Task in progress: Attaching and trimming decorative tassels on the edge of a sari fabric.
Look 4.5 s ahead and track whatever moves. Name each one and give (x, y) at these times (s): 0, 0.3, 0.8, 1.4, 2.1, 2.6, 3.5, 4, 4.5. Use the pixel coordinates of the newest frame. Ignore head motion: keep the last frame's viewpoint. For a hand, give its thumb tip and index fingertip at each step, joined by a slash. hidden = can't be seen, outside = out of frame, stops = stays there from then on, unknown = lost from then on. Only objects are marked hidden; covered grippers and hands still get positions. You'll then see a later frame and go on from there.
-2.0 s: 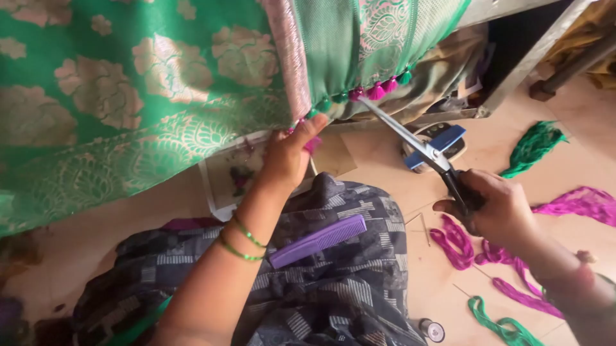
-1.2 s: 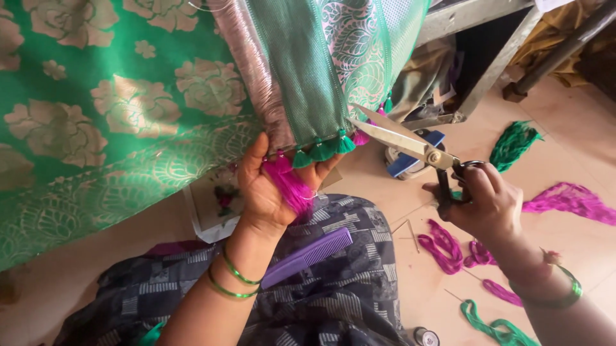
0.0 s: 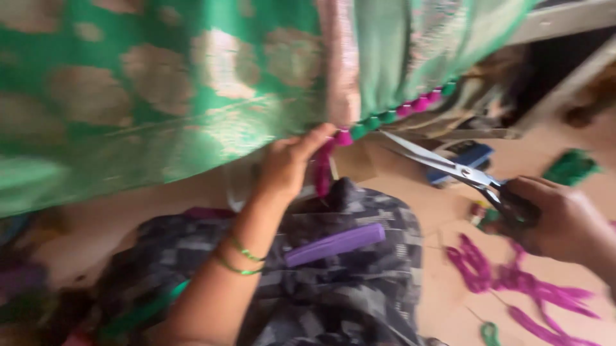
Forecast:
black-handled metal scissors: (466, 174) (443, 165) (405, 144) (398, 144) (396, 236) (367, 258) stops
purple plastic comb: (335, 245) (335, 245) (335, 245) (335, 245) (335, 245) (335, 245) (335, 245) (335, 245) (407, 260)
magenta thread bundle on a needle: (322, 168) (328, 157) (328, 172) (329, 169) (305, 210) (284, 250) (489, 198) outside (455, 272)
green floral sari: (250, 82) (245, 91) (248, 81) (250, 81) (177, 95) stops
left hand: (321, 131)/(330, 136) (330, 139)/(337, 135) (329, 141)/(338, 136) (332, 141)/(339, 143) (299, 195)/(307, 198) (267, 264)/(276, 265) (236, 209)/(225, 195) (250, 204)/(218, 211) (254, 201)/(223, 202)
right hand: (487, 229)/(504, 195) (466, 219)/(485, 188) (437, 194)/(450, 155) (429, 197)/(454, 163) (436, 269)/(429, 246) (310, 224)/(303, 223) (525, 206)/(523, 200) (591, 296)/(568, 306) (399, 266)/(399, 256)

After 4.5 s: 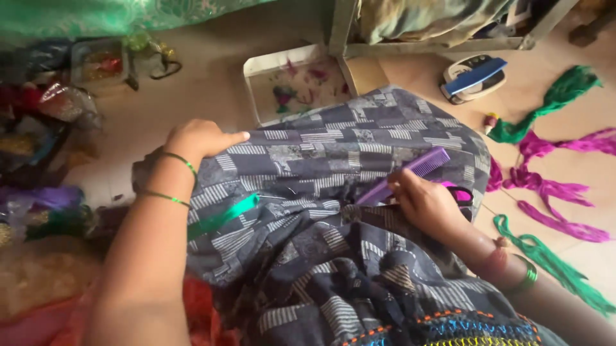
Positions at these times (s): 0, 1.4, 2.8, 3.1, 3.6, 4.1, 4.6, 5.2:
purple plastic comb: (402, 177) (364, 152) stops
magenta thread bundle on a needle: (450, 190) (373, 63) hidden hidden hidden (324, 95) (360, 86) (336, 95)
green floral sari: (116, 13) (116, 13) (116, 13) (116, 13) (116, 13) (116, 13) (116, 13) outside
left hand: (246, 138)/(214, 143) (246, 149)/(246, 143) (124, 169)/(124, 163) (143, 148)/(143, 142) (131, 239)/(127, 236) (53, 175)/(49, 169) (342, 126)/(345, 125) (319, 20)/(335, 22)
right hand: (394, 190)/(395, 181) (392, 87)/(392, 79) outside outside unknown

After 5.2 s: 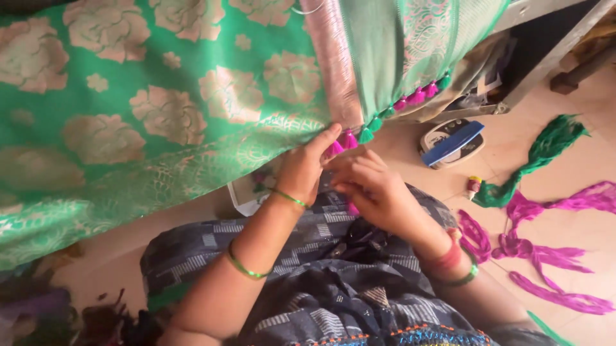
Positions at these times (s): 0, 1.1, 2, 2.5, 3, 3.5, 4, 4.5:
magenta thread bundle on a needle: (352, 204) hidden (321, 190) (327, 181) (334, 172) (341, 145) (376, 113) (398, 173)
green floral sari: (231, 101) (233, 105) (233, 99) (249, 105) (252, 99) (248, 100) (243, 95) (223, 97)
left hand: (328, 131)/(340, 127) (319, 171)/(319, 160) (317, 158)/(330, 179) (334, 166)/(339, 156) (327, 155)/(346, 158) (325, 144)/(346, 147) (320, 142)/(337, 141) (351, 179)/(357, 164)
right hand: (340, 189)/(335, 182) (347, 171)/(340, 170) (329, 166)/(324, 174) (343, 166)/(344, 151) (358, 145)/(364, 144) (395, 90)/(404, 87) (497, 41)/(534, 31) (417, 163)/(421, 154)

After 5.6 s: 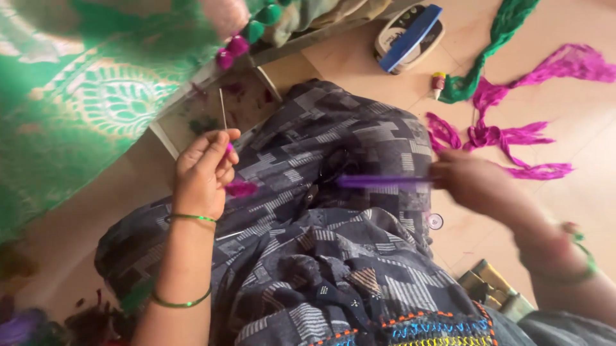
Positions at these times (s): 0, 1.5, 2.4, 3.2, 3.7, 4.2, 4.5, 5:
purple plastic comb: (390, 182) (459, 111) (401, 141) (457, 126) (436, 121) (337, 201) stops
magenta thread bundle on a needle: (234, 171) (404, 167) (391, 163) (387, 166) (352, 160) (348, 140) (345, 121) (342, 144)
green floral sari: (91, 86) (91, 86) (91, 86) (91, 86) (91, 86) (91, 86) (91, 86) (160, 64)
left hand: (221, 136)/(233, 136) (377, 184)/(378, 186) (358, 182)/(358, 185) (357, 183)/(356, 186) (315, 155)/(319, 154) (317, 159)/(315, 146) (315, 156)/(311, 160) (270, 92)/(288, 88)
right hand: (439, 186)/(428, 179) (453, 162)/(450, 158) (443, 160)/(442, 159) (452, 160)/(452, 159) (450, 151)/(442, 155) (329, 162)/(319, 151) (432, 20)/(418, 22) (324, 122)/(320, 114)

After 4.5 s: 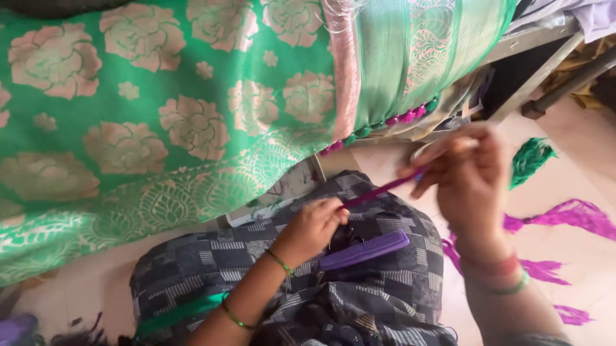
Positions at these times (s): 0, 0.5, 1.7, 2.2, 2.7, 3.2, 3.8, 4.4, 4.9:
magenta thread bundle on a needle: (380, 190) (369, 209) hidden hidden (324, 188) (366, 120) (340, 211) hidden hidden
left hand: (343, 213)/(339, 215) (324, 152)/(336, 154) (322, 176)/(335, 178) (332, 173)/(342, 164) (317, 160)/(340, 166) (312, 158)/(330, 157) (320, 171)/(319, 159) (315, 171)/(319, 169) (314, 172)/(312, 167)
right hand: (463, 138)/(453, 136) (358, 187)/(357, 180) (335, 179)/(331, 185) (341, 166)/(342, 158) (367, 132)/(371, 134) (465, 55)/(476, 59) (385, 225)/(372, 229) (328, 149)/(321, 159) (316, 152)/(313, 159)

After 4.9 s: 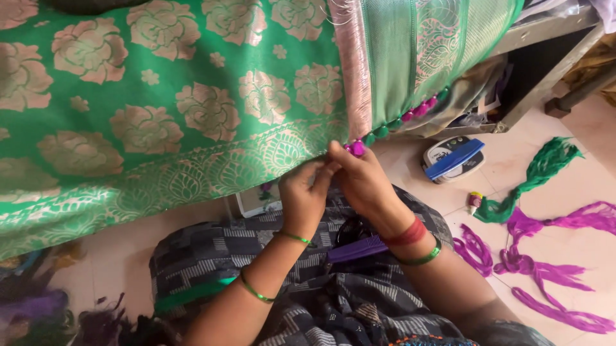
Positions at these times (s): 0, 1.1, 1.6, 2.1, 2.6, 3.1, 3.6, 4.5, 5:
magenta thread bundle on a needle: hidden hidden (351, 166) (343, 174) (338, 179) (333, 184) (328, 189) (320, 185) (308, 171)
green floral sari: (258, 101) (271, 102) (263, 101) (262, 95) (264, 98) (263, 98) (266, 93) stops
left hand: (333, 163)/(331, 159) (345, 155)/(343, 159) (340, 157)/(346, 157) (330, 148)/(337, 151) (333, 162)/(344, 161) (336, 156)/(342, 160) (329, 162)/(335, 160) (319, 163)/(326, 162) (320, 164)/(308, 166)
right hand: (336, 143)/(332, 150) (370, 85)/(368, 81) (365, 199)/(360, 191) (572, 173)/(573, 166) (342, 207)/(320, 172) (344, 199)/(347, 179) (334, 153)/(321, 148) (331, 171)/(325, 155) (317, 159)/(299, 154)

